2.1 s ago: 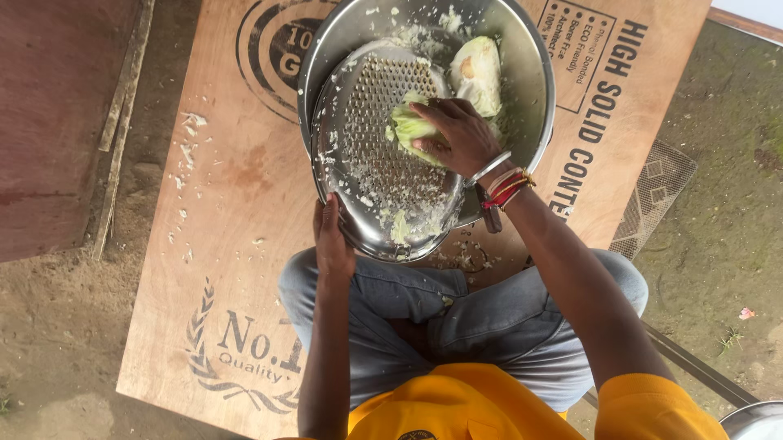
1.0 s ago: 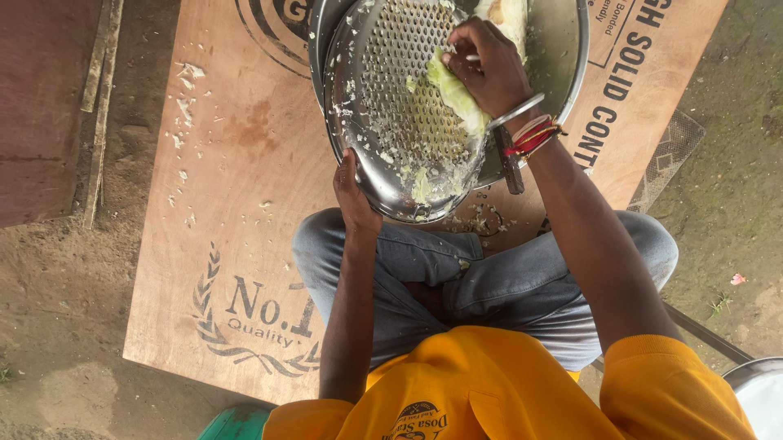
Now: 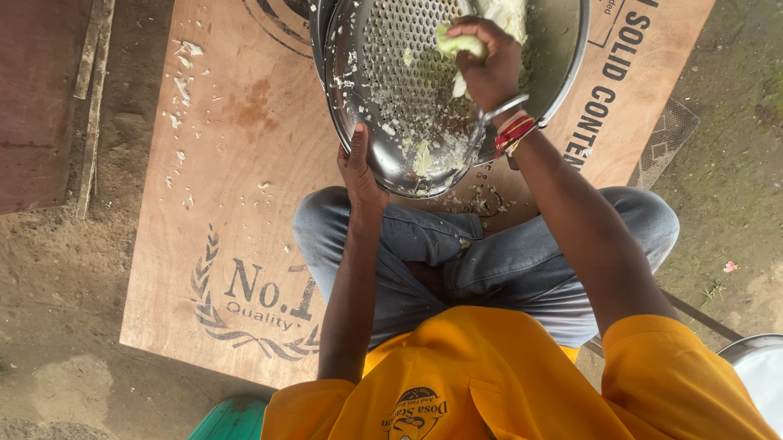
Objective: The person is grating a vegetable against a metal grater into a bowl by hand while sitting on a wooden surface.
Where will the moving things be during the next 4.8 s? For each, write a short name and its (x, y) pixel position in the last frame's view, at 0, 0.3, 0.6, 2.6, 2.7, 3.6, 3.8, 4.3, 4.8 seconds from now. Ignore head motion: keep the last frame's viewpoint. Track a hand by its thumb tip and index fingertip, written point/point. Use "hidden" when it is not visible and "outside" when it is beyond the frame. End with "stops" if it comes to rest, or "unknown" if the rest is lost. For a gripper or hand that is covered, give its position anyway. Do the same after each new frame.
small pale green cabbage piece: (461, 46) (466, 65) (446, 92) (448, 79) (450, 52) (446, 50) (448, 132) (447, 103) (442, 71)
oval steel grater: (406, 73) (410, 75) (409, 83) (398, 62) (403, 62) (407, 72) (404, 81) (409, 90) (411, 97)
left hand: (362, 131)/(365, 126) (364, 134)/(367, 131) (366, 135)/(369, 134) (389, 142)/(385, 141) (391, 143)/(384, 141) (390, 152)/(384, 151) (387, 156)/(383, 155) (385, 160)/(378, 152) (387, 169)/(381, 163)
right hand: (460, 49)/(453, 31) (467, 58)/(460, 55) (444, 88)/(442, 61) (441, 60)/(450, 56) (440, 22)/(445, 24) (438, 30)/(442, 41) (439, 95)/(441, 93) (433, 69)/(442, 74) (440, 32)/(448, 37)

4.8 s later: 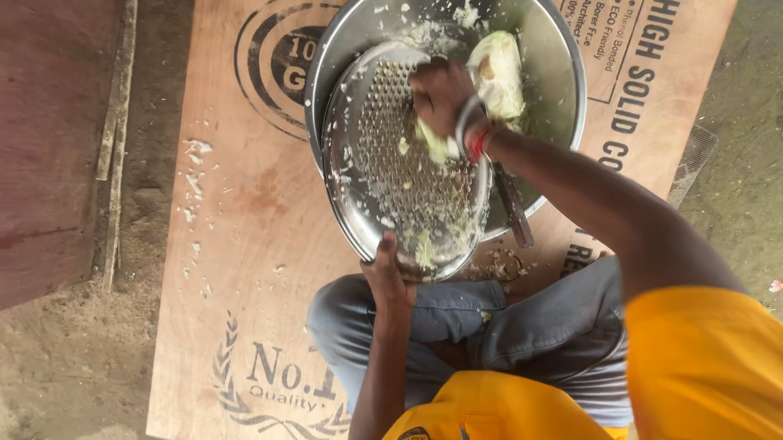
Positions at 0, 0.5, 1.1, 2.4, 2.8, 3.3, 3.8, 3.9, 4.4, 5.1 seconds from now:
small pale green cabbage piece: (434, 132) (422, 99) (422, 108) (433, 126) (451, 165) (447, 137) (448, 116) (449, 120) (446, 136) (468, 172)
oval steel grater: (406, 159) (404, 145) (402, 165) (414, 165) (426, 196) (422, 183) (421, 192) (421, 191) (419, 183) (418, 180)
left hand: (390, 234)/(384, 225) (386, 224)/(383, 216) (384, 239)/(379, 227) (381, 264)/(406, 244) (381, 286)/(406, 271) (375, 273)/(392, 246) stops
right hand: (428, 95)/(436, 100) (417, 61)/(425, 64) (412, 74)/(419, 80) (421, 86)/(430, 89) (429, 128)/(448, 123) (433, 154)/(450, 109) (449, 128)/(456, 104) (453, 131)/(455, 111) (447, 141)/(444, 106) (473, 184)/(455, 157)

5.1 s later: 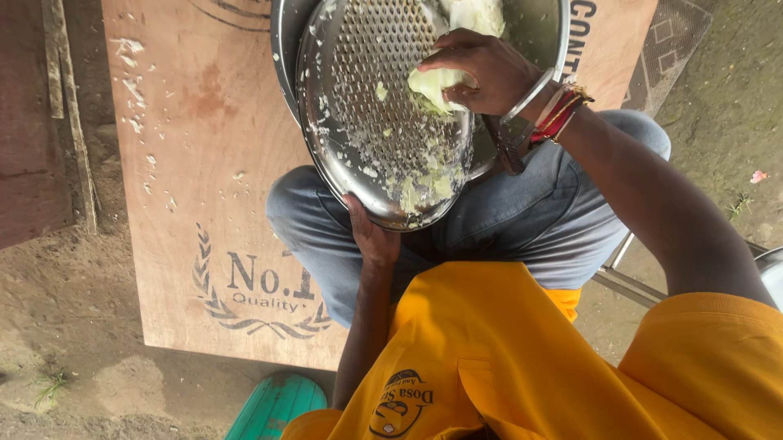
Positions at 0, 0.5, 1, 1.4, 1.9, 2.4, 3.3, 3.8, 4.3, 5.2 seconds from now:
small pale green cabbage piece: (438, 86) (440, 104) (443, 100) (443, 92) (451, 74) (451, 58) (406, 116) (398, 96) (410, 106) (397, 74)
left hand: (346, 205)/(362, 173) (355, 199)/(361, 183) (468, 181)/(407, 128) (427, 119)/(397, 67) (393, 56)/(381, 19) (424, 63)/(417, 58) (310, 113)/(285, 107) (260, 104)/(271, 87) (353, 53)/(319, 9) (295, 99)/(291, 104)
right hand: (445, 98)/(422, 69) (444, 129)/(433, 83) (442, 122)/(430, 84) (444, 110)/(433, 75) (447, 89)/(446, 54) (448, 64)/(456, 32) (394, 108)/(396, 82) (385, 107)/(395, 72) (388, 114)/(396, 74) (396, 71)/(402, 56)

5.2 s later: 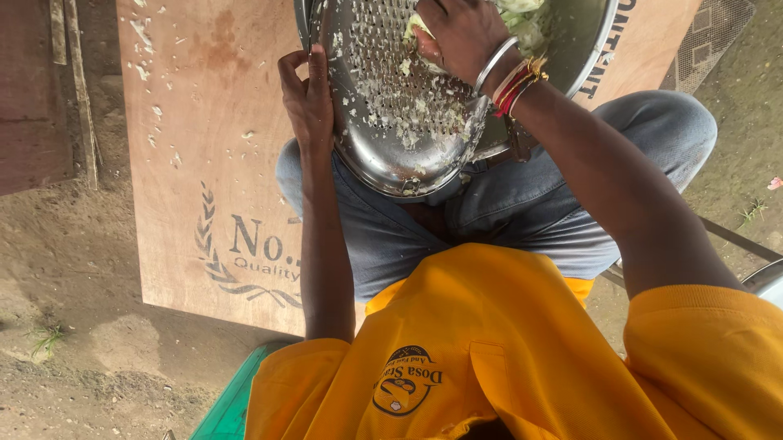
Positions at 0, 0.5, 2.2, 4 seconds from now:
oval steel grater: (404, 73) (404, 74) (403, 57) (405, 61)
left hand: (315, 52)/(308, 59) (315, 52)/(310, 59) (306, 54)/(310, 58) (305, 65)/(311, 71)
right hand: (422, 32)/(431, 15) (440, 21)/(439, 5) unknown

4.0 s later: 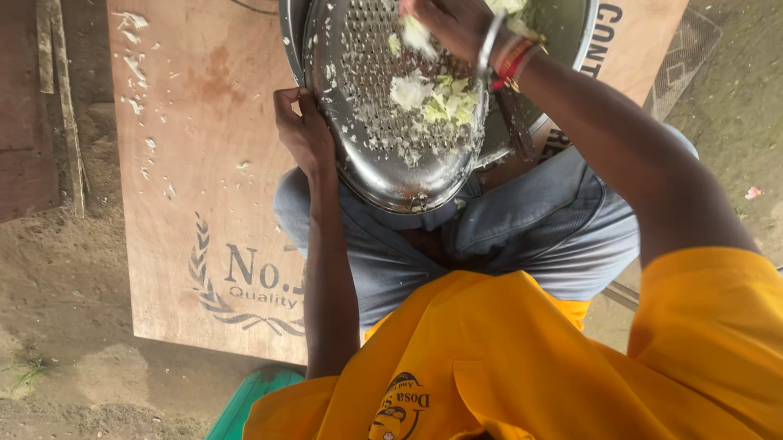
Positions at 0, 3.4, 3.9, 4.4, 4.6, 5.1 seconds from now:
small pale green cabbage piece: hidden hidden (418, 74) (391, 59) outside (418, 68)
oval steel grater: (396, 83) (393, 75) (385, 77) (384, 70) (413, 106) (413, 95)
left hand: (298, 89)/(305, 95) (297, 77)/(303, 86) (295, 73)/(303, 85) (288, 69)/(294, 81) (308, 97)/(315, 109) (317, 93)/(322, 102)

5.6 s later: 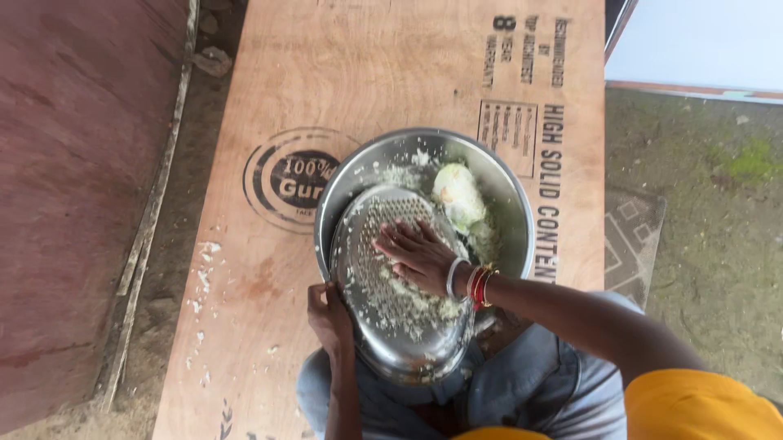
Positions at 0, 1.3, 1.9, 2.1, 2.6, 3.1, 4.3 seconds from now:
small pale green cabbage piece: (398, 271) (393, 232) (428, 263) (419, 250) (398, 265) (422, 243) (412, 240)
oval steel grater: (401, 284) (395, 265) (398, 264) (398, 264) (398, 263) (402, 260) (395, 264)
left hand: (329, 287)/(332, 291) (326, 277)/(331, 282) (327, 273)/(331, 279) (327, 273)/(331, 280) (330, 272)/(335, 279) (331, 272)/(335, 279) (325, 268)/(320, 282)
right hand: (394, 264)/(376, 237) (390, 233)/(382, 204) (412, 247)/(394, 236) (430, 262)/(410, 243) (379, 281)/(397, 266) (412, 249)/(408, 242) (406, 234)/(394, 207)

